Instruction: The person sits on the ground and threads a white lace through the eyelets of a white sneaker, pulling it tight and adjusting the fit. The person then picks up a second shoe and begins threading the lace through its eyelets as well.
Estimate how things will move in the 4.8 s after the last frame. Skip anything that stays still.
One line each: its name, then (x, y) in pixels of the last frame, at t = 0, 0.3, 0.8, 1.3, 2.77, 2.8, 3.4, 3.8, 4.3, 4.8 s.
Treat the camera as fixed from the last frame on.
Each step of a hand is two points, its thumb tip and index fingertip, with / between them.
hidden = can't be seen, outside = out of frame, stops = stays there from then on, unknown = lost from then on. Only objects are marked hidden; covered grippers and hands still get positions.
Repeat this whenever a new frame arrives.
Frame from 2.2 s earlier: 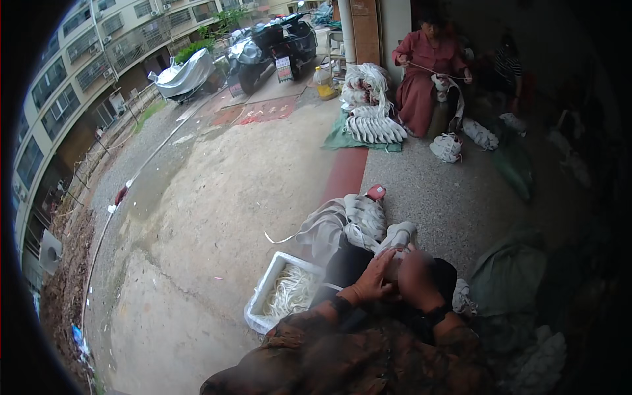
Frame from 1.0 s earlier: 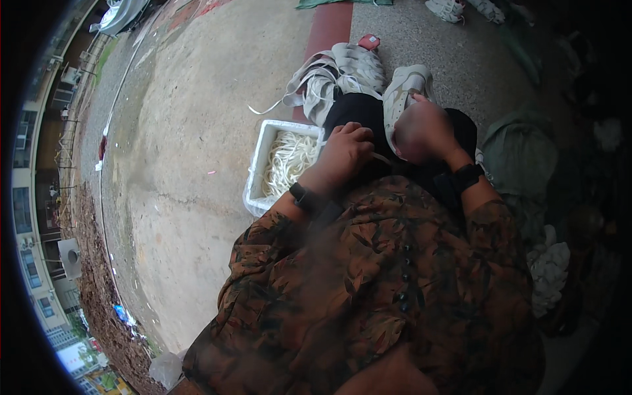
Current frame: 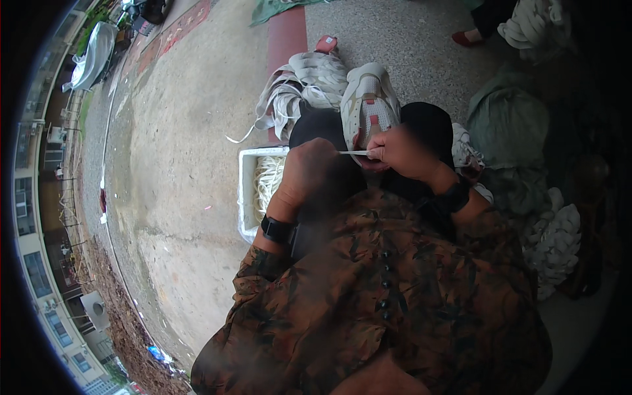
white sneaker with pink trim: (370, 107) (370, 107) (371, 123) (371, 124) (372, 125) (372, 125) (369, 118) stops
white shoelace: (354, 153) (366, 127) (361, 104) (361, 103) (365, 93) (365, 93) (364, 99) (364, 99) (366, 98) (362, 102)
left hand: (333, 156)/(332, 154) (371, 132)/(372, 120) (355, 109)/(351, 108) (352, 110)/(350, 108) (368, 101)/(359, 92) (369, 101)/(360, 91) (332, 106)/(328, 99) (217, 157)/(217, 154) (194, 208)/(194, 209) (296, 132)/(301, 139)
right hand: (368, 154)/(370, 159) (371, 132)/(375, 136) (373, 103)/(375, 99) (369, 103)/(368, 99) (377, 97)/(376, 96) (379, 96)/(378, 97) (404, 90)/(402, 90) (574, 134)/(574, 135) (480, 119)/(484, 128) (391, 88)/(393, 91)

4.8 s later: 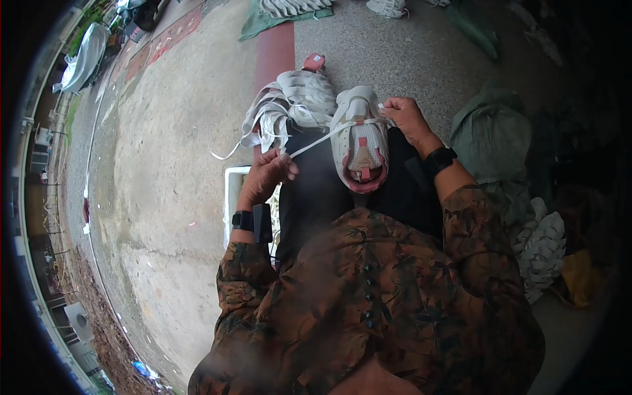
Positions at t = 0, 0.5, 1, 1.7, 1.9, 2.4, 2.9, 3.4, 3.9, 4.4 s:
white sneaker with pink trim: (359, 139) (359, 141) (358, 141) (358, 111) (359, 111) (349, 129) (353, 117) (356, 111) stops
white shoelace: (351, 124) (353, 123) (350, 124) (323, 131) (331, 126) (333, 134) (341, 122) (303, 137) (298, 132) (342, 120)
left hand: (285, 154)/(290, 161) (340, 138)/(338, 148) (340, 143)/(337, 150) (362, 131)/(358, 133) (364, 136)/(360, 136) (342, 173)/(342, 171) (340, 122)/(341, 120) (352, 121)/(340, 121) (352, 130)/(343, 130) (342, 133)/(338, 130)
right hand: (378, 110)/(381, 113) (369, 119)/(374, 121) (362, 119)/(371, 118) (372, 125)/(373, 123) (374, 126)/(373, 125) (364, 124)/(365, 123) (358, 135)/(354, 125) (360, 131)/(355, 121) (352, 126)/(353, 127) (347, 133)/(347, 131)

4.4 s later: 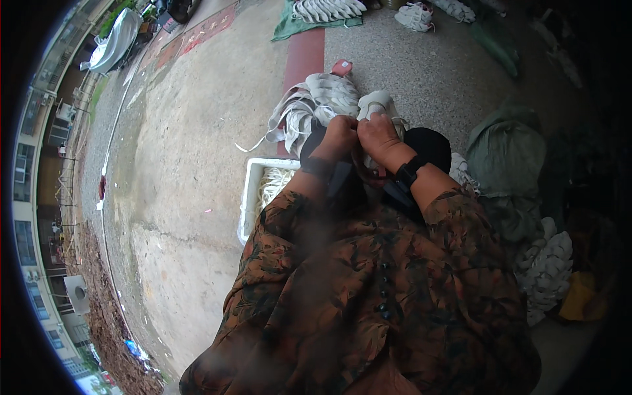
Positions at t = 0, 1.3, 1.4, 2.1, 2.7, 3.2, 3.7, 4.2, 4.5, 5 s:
white sneaker with pink trim: (376, 114) (393, 131) (391, 129) (367, 136) (346, 167) (355, 160) (341, 165) (345, 165) (358, 156) (307, 211)
white shoelace: (361, 120) (371, 127) (371, 128) (379, 128) (436, 164) (469, 138) (455, 142) (460, 128) (465, 123) (411, 155)
left hand: (361, 132)/(358, 130) (368, 121)/(369, 121) (369, 122)/(370, 121) (390, 162)/(386, 144) (361, 122)/(354, 118) (374, 124)/(375, 119) (367, 117)/(363, 119) (365, 128)/(363, 126) (356, 112)/(356, 113) (399, 160)/(399, 158)
right hand: (365, 133)/(366, 131) (374, 124)/(372, 126) (375, 127)/(372, 129) (383, 114)/(382, 122) unknown

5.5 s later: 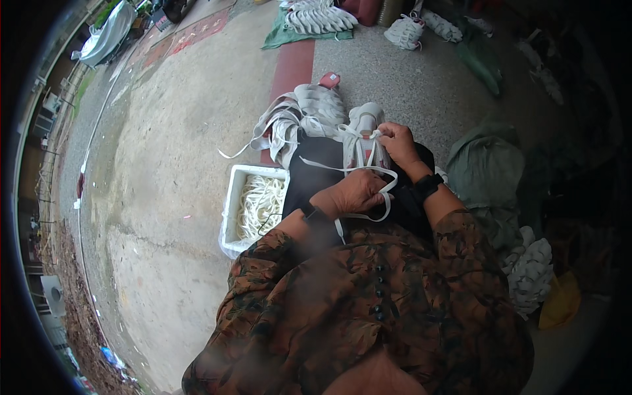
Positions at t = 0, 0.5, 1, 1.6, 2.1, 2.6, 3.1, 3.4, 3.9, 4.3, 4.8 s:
white shoelace: (375, 163) (372, 163) (366, 164) (368, 168) (370, 183) (367, 183) (359, 172) (356, 183) (360, 188) (363, 185) (358, 191)
left hand: (388, 198)/(378, 195) (383, 193)/(386, 193) (390, 191)/(384, 193) (402, 210)/(381, 216) (402, 256)/(384, 247) (398, 243)/(381, 237) (360, 230)/(356, 226) (350, 158)/(348, 155) (357, 141)/(351, 140) (354, 137)/(352, 137) (348, 145)/(353, 141)
right hand: (377, 138)/(377, 134) (380, 130)/(381, 129) (368, 133)/(377, 140) (359, 133)/(373, 130) (377, 124)/(381, 129) (358, 144)/(359, 143) (370, 132)/(366, 130) (360, 138)/(358, 136) (360, 135)/(358, 137) (376, 122)/(375, 123) (370, 147)/(372, 140)

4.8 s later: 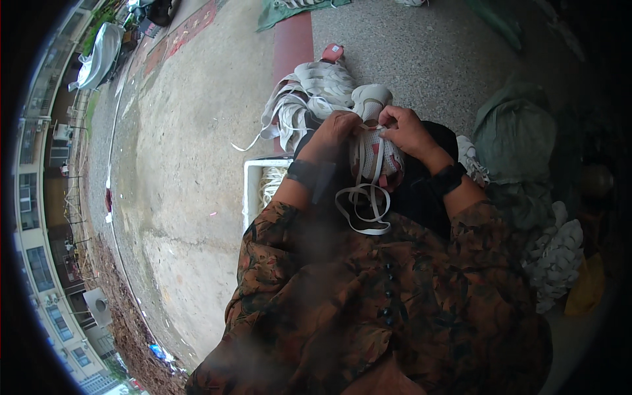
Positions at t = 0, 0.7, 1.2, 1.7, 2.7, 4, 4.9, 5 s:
white sneaker with pink trim: (375, 142) (378, 129) (377, 132) (378, 136) stops
white shoelace: (372, 186) (367, 205) (367, 194) (380, 183) (385, 189) (385, 167) (373, 133) (379, 131)
left hand: (356, 135)/(361, 128) (363, 125)/(365, 125) (363, 126)/(363, 126) (365, 136)/(364, 121) (334, 149)/(333, 145) (373, 130)/(376, 125) (314, 154)/(309, 145) (365, 144)/(359, 136)
right hand: (383, 134)/(384, 125) (367, 187)/(369, 185) (378, 184)/(377, 184) (430, 193)/(429, 194) (427, 154)/(432, 142) (423, 205)/(434, 201) (410, 143)/(414, 131) (392, 135)/(398, 128)

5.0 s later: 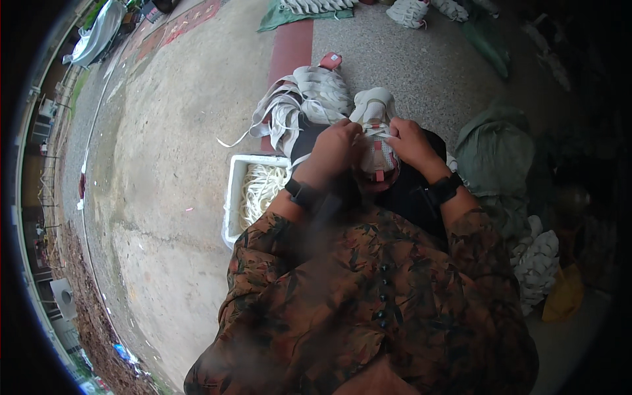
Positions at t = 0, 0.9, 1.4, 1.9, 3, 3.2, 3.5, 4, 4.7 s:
white sneaker with pink trim: (375, 140) (374, 142) (367, 137) (367, 137) (369, 140) (369, 137) (365, 129) (367, 120) (370, 111)
white shoelace: (376, 133) (373, 132) (372, 130) (366, 126) (370, 129) (367, 124) (358, 124) (364, 125) (315, 132)
left hand: (363, 144)/(357, 136) (351, 147)/(352, 143) (227, 184)/(227, 183) (202, 241)/(200, 242) (357, 137)/(354, 138) (351, 128)/(350, 135) (352, 127)/(352, 133) (356, 129)/(347, 128) (356, 138)/(354, 137)
right hand: (387, 138)/(393, 133) (396, 146)/(401, 144) (492, 172)/(492, 172) (522, 216)/(524, 218) (386, 129)/(388, 131) (383, 124)/(387, 124) (386, 138)/(387, 132) (368, 139)/(366, 136) (363, 137)/(367, 131)

